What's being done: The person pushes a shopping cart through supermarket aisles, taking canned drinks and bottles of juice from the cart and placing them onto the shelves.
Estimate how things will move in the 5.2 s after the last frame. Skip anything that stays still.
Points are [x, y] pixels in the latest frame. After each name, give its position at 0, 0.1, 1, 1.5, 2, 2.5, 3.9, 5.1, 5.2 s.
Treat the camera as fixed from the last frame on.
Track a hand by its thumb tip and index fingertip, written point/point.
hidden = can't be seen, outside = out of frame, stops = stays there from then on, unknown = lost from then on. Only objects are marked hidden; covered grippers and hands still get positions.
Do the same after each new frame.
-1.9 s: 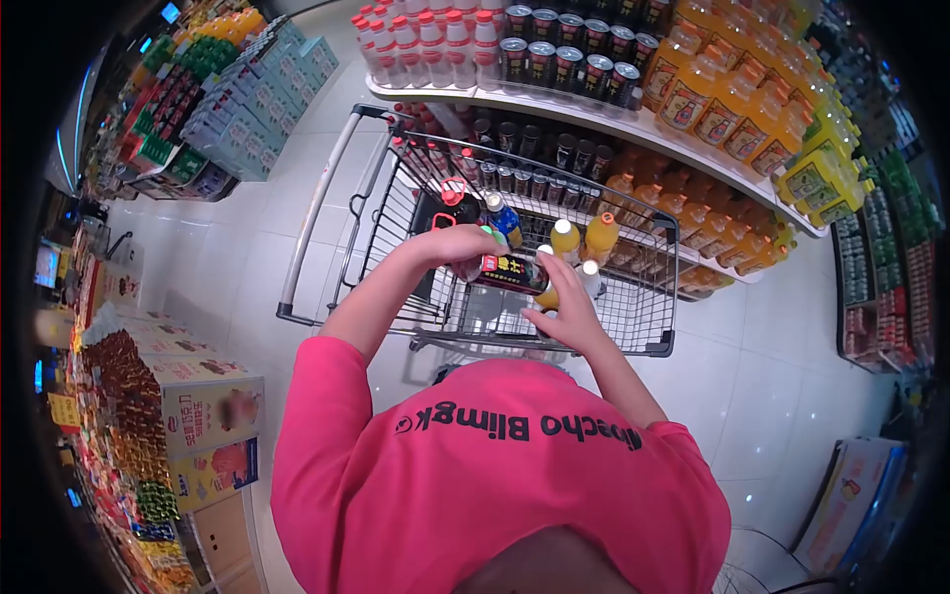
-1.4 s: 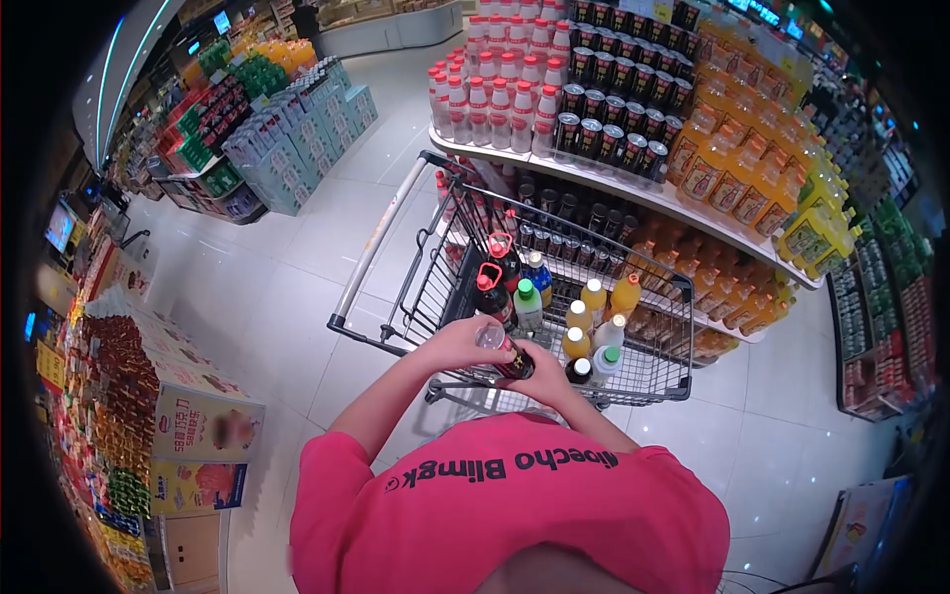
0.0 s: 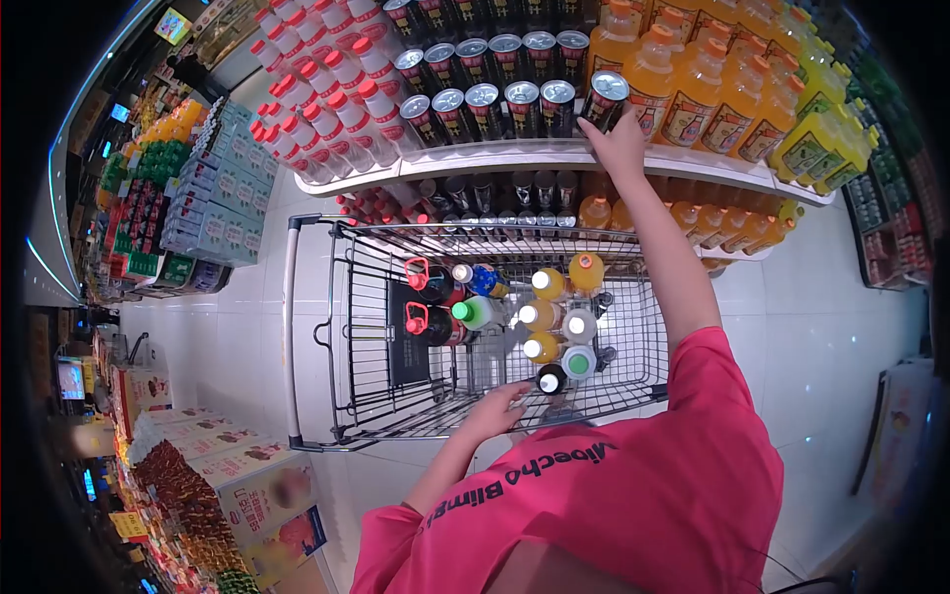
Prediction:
wire shopping cart: [487, 324] [487, 324] [487, 324] [487, 324] [489, 330] [498, 343] [526, 371] [537, 372] [544, 371]
left hand: [524, 411]/[528, 386] [527, 411]/[530, 387] [528, 424]/[524, 401] [465, 426]/[456, 402] [448, 438]/[427, 427] [450, 444]/[434, 428] [489, 492]/[470, 466] [352, 405]/[345, 385] [356, 412]/[347, 392]
right hand: [582, 120]/[619, 102] [577, 120]/[613, 101] [575, 132]/[607, 119] [622, 214]/[639, 185] [604, 393]/[611, 386] [608, 410]/[614, 402] [646, 438]/[653, 431] [531, 450]/[544, 451] [539, 451]/[551, 451]

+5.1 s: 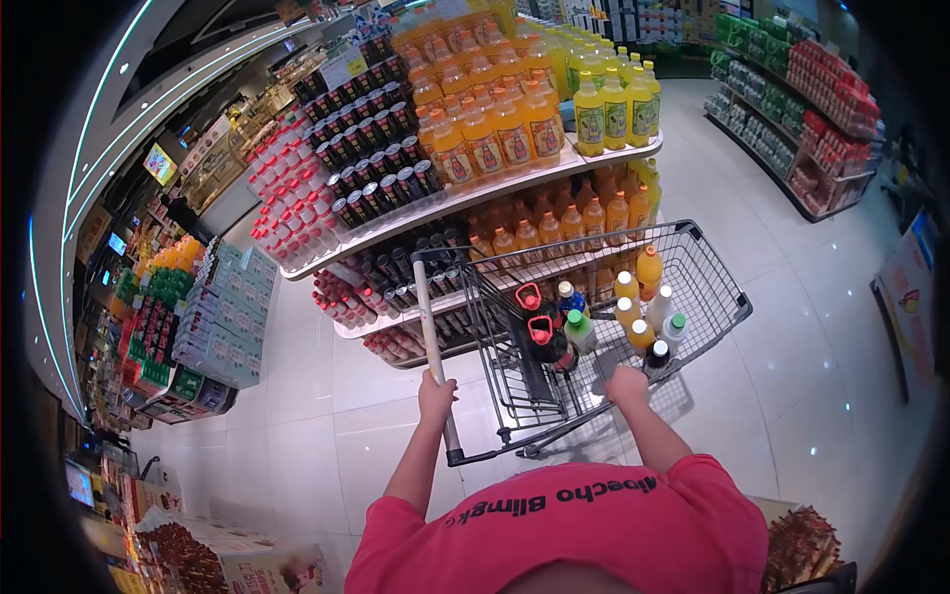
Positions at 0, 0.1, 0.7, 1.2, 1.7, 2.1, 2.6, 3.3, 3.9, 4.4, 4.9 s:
wire shopping cart: [586, 339] [592, 333] [624, 323] [623, 320] [619, 300] [622, 294] [636, 290] [650, 292] [662, 275] [678, 267] [721, 233]
left hand: [451, 381]/[439, 371] [459, 381]/[445, 371] [495, 367]/[485, 361] [479, 372]/[468, 363] [485, 358]/[473, 351] [491, 345]/[478, 337] [503, 335]/[491, 328] [525, 328]/[511, 324] [542, 316]/[531, 310] [564, 317]/[545, 314] [672, 286]/[657, 287]
right hand: [610, 384]/[619, 383] [616, 379]/[625, 378] [650, 363]/[653, 364] [640, 365]/[642, 366] [658, 343]/[660, 341] [664, 335]/[667, 337] [677, 327]/[678, 327] [692, 321]/[692, 320] [697, 307]/[700, 308] [718, 289]/[719, 292] [749, 254]/[747, 254]

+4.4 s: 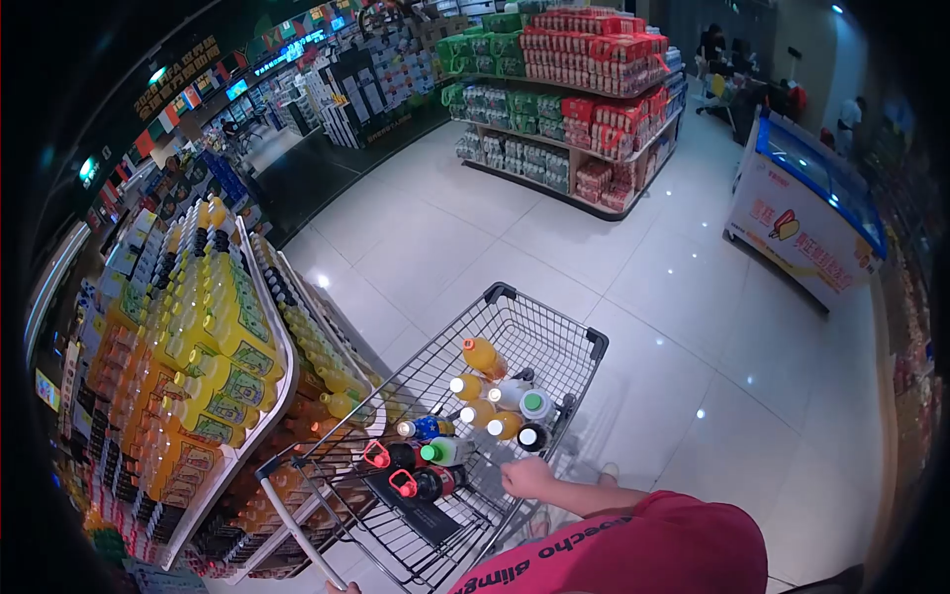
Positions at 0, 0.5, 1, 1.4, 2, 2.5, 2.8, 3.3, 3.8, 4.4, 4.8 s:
wire shopping cart: [457, 431] [521, 340] [540, 282] [493, 233] [442, 189] [405, 156] [358, 157] [330, 148] [341, 142] [334, 186] [322, 164]
left hand: [353, 583]/[339, 581] [427, 532]/[414, 534] [519, 443]/[505, 456] [442, 390]/[431, 380] [423, 333]/[418, 352] [391, 286]/[388, 304] [365, 259]/[363, 275] [330, 243]/[331, 256] [336, 228]/[315, 241] [338, 238]/[320, 245] [336, 240]/[319, 245]
right hand: [504, 478]/[510, 475] [538, 396]/[537, 391] [561, 463]/[548, 440] [577, 375]/[596, 375] [561, 301]/[578, 296] [501, 236]/[514, 231] [459, 210]/[470, 206] [408, 189]/[411, 188] [390, 180]/[383, 189] [382, 176]/[372, 183] [359, 174]/[355, 175]

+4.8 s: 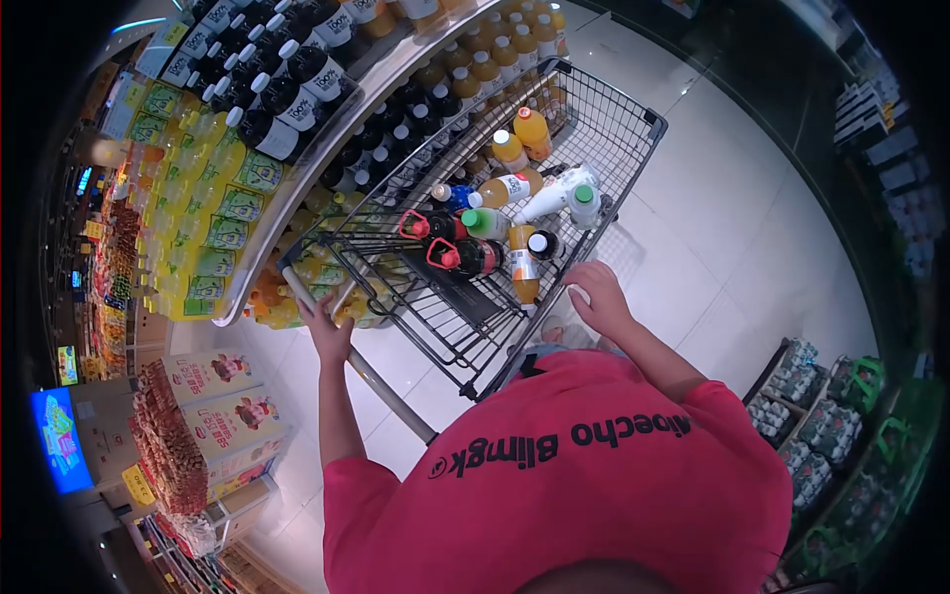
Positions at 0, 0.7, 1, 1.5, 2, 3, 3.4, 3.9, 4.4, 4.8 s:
wire shopping cart: [497, 226] [516, 220] [505, 212] [492, 201] stops
mango juice bottle with white cap: [524, 264] [524, 264] [523, 259] [529, 271] [520, 258] [556, 179] [659, 133] [661, 89] [646, 95] [631, 121]
left hand: [348, 320]/[328, 296] [514, 265]/[495, 261] [542, 288]/[532, 294] [546, 291]/[519, 296] [535, 279]/[507, 283] [567, 219]/[533, 172] [669, 116]/[672, 71] [714, 115]/[656, 86] [696, 118]/[646, 93] [680, 146]/[628, 128]
right hand: [575, 292]/[569, 283] [633, 206]/[624, 196] [605, 205]/[598, 202] [601, 189]/[595, 189] [598, 186]/[592, 187] [602, 156]/[576, 142] [684, 105]/[641, 140] [712, 88]/[667, 105] [708, 94]/[655, 104] [682, 112]/[637, 128]

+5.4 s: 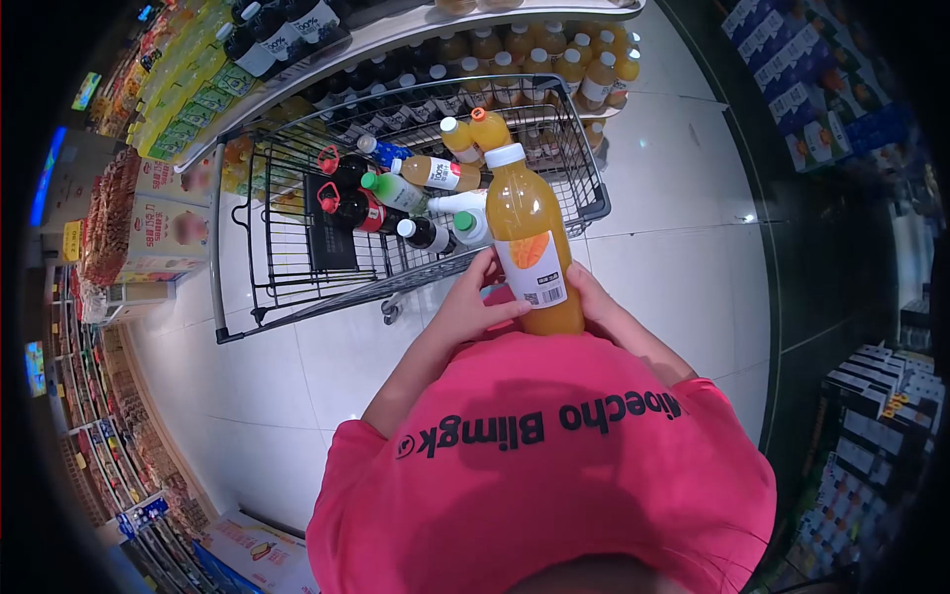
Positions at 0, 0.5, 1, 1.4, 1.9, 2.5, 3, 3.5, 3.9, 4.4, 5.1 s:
mango juice bottle with white cap: [531, 249] [491, 230] [456, 179] [433, 155] outside outside stops
pale peach juice bottle with white cap: [438, 174] [438, 174] [438, 174] [438, 174] [438, 174] [438, 174] [438, 174] [438, 174] [438, 174] [443, 172] [436, 148]
left hand: [526, 305]/[512, 247] [478, 248]/[490, 191] [437, 167]/[439, 154] [418, 165]/[428, 111] outside outside [408, 52]/[395, 34] [483, 168]/[467, 141] [461, 159]/[460, 142] [421, 170]/[422, 156] [435, 159]/[441, 138]
right hand: [565, 267]/[532, 255] [531, 227]/[489, 244] [481, 197]/[450, 211] [458, 178]/[448, 171] [482, 213]/[494, 219] [495, 218]/[503, 221] [495, 218]/[503, 222] [497, 227]/[509, 230] [498, 226]/[509, 229] [499, 223]/[508, 226] [504, 211]/[513, 183]

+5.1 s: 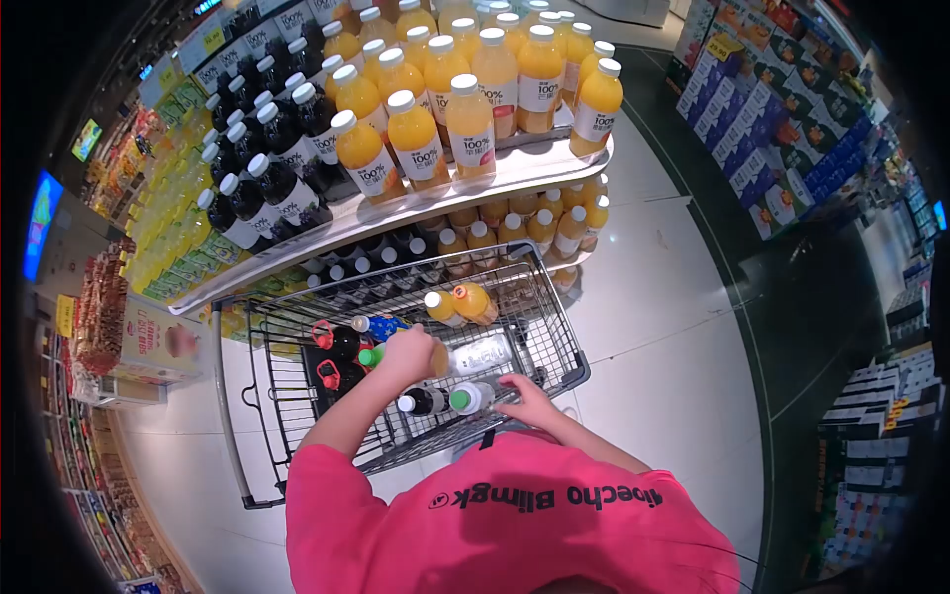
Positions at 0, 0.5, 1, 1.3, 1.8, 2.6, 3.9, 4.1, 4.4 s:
pale peach juice bottle with white cap: [429, 358] [591, 423] [625, 273] [582, 116] [515, 117] stops
orange juice bottle with white cap: [444, 309] [444, 309] [444, 309] [444, 309] [444, 309] [444, 309] [482, 327] [541, 320] [612, 331]
left hand: [431, 374]/[433, 349] [604, 430]/[607, 396] [534, 401]/[518, 380] [529, 403]/[510, 406] [537, 398]/[522, 410] [498, 368]/[474, 355] [508, 298]/[475, 302] [582, 291]/[565, 270] [638, 334]/[638, 292]
right hand: [495, 411]/[501, 380] [579, 455]/[572, 393] [605, 313]/[623, 261] [560, 151]/[586, 112] [501, 143]/[529, 111] [548, 311]/[541, 301] [507, 365]/[516, 297] [582, 385]/[557, 326] [696, 390]/[622, 369]

